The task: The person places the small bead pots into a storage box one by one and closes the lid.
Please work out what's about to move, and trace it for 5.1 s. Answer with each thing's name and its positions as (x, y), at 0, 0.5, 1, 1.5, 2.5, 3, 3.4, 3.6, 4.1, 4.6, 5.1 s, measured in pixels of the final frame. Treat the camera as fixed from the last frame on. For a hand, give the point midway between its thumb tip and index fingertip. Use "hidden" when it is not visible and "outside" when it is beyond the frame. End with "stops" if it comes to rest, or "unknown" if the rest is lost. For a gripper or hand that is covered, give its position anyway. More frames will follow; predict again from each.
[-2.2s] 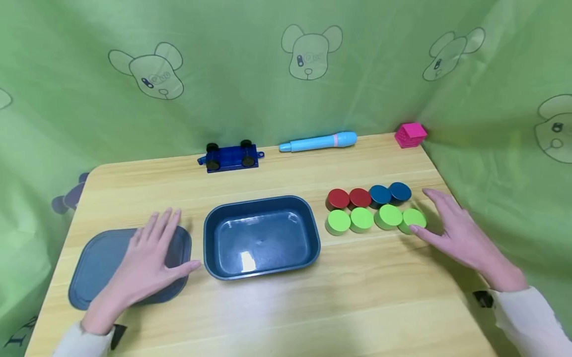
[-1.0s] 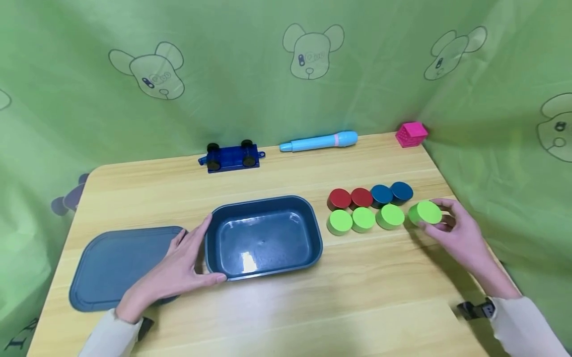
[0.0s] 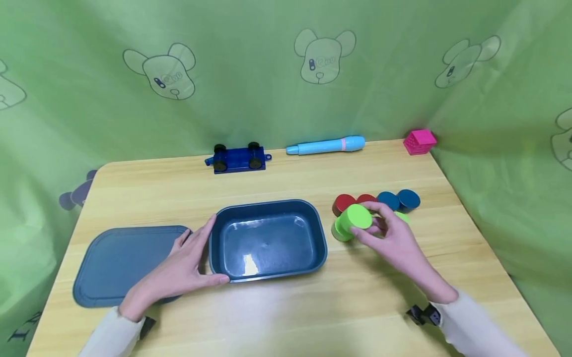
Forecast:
green bead pot: (357, 218) (314, 217) (271, 223) (245, 230) (233, 226) stops
right hand: (368, 217) (326, 219) (284, 224) (259, 230) (257, 224) (287, 214) (329, 208) (347, 205) (401, 203) (414, 219) (409, 221)

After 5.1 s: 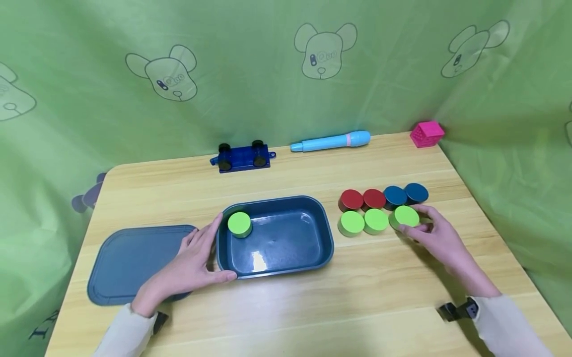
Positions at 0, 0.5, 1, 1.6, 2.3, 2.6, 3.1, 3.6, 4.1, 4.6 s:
green bead pot: (405, 218) (405, 218) (398, 209) (353, 203) (292, 215) (273, 221) (269, 222) (262, 221) stops
right hand: (417, 216) (418, 216) (410, 208) (365, 202) (304, 214) (287, 220) (284, 221) (283, 222) (301, 212) (341, 209)

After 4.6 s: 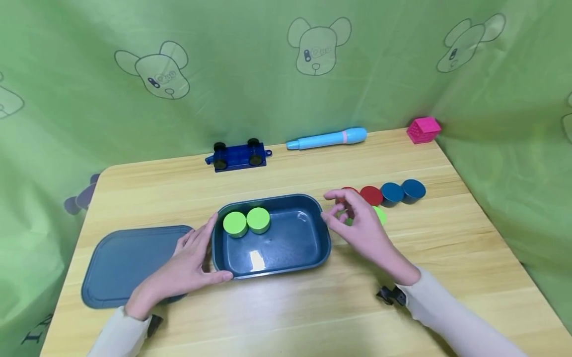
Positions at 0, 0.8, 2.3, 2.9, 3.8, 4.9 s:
green bead pot: (380, 215) (373, 218) (379, 217) (348, 209) (285, 218) (274, 218)
right hand: (337, 207) (386, 217) (392, 216) (362, 208) (299, 216) (300, 219)

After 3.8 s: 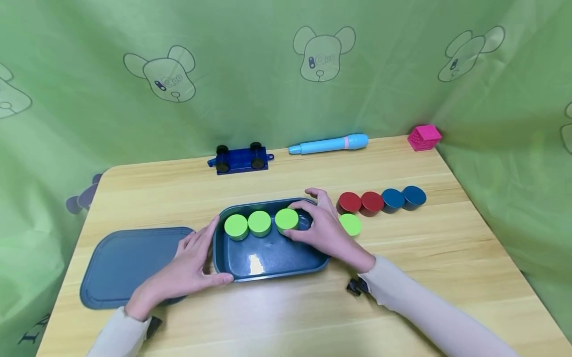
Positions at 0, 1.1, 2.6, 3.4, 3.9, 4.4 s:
green bead pot: (351, 225) (351, 225) (349, 226) (345, 218) (314, 213) (302, 221)
right hand: (301, 219) (302, 222) (365, 224) (358, 219) (328, 213) (316, 219)

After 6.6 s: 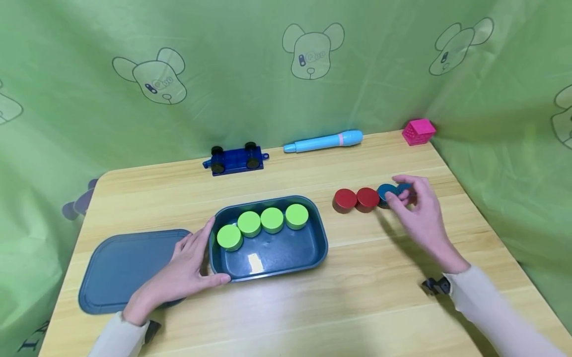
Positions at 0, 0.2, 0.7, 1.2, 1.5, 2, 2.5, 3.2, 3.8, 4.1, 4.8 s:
blue bead pot: (406, 190) (406, 190) (410, 191) (412, 193) (419, 190) (403, 190) (346, 205) (277, 235) (246, 253) (242, 254) (230, 256)
right hand: (403, 187) (420, 182) (422, 187) (420, 191) (430, 187) (413, 191) (357, 205) (290, 235) (259, 252) (255, 253) (254, 253)

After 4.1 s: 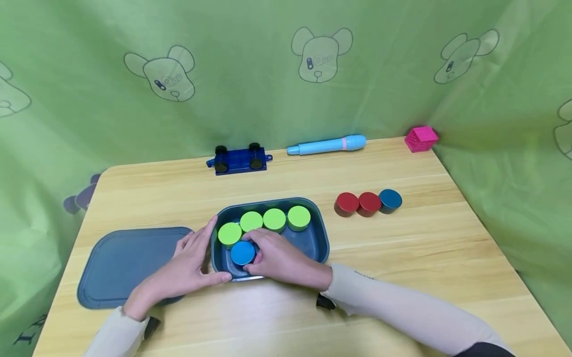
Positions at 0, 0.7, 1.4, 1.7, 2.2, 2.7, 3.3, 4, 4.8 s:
blue bead pot: (243, 254) (231, 255) stops
right hand: (257, 253) (256, 253) (256, 250) (261, 250) (284, 242) (336, 221) (380, 203) (406, 194) (409, 198)

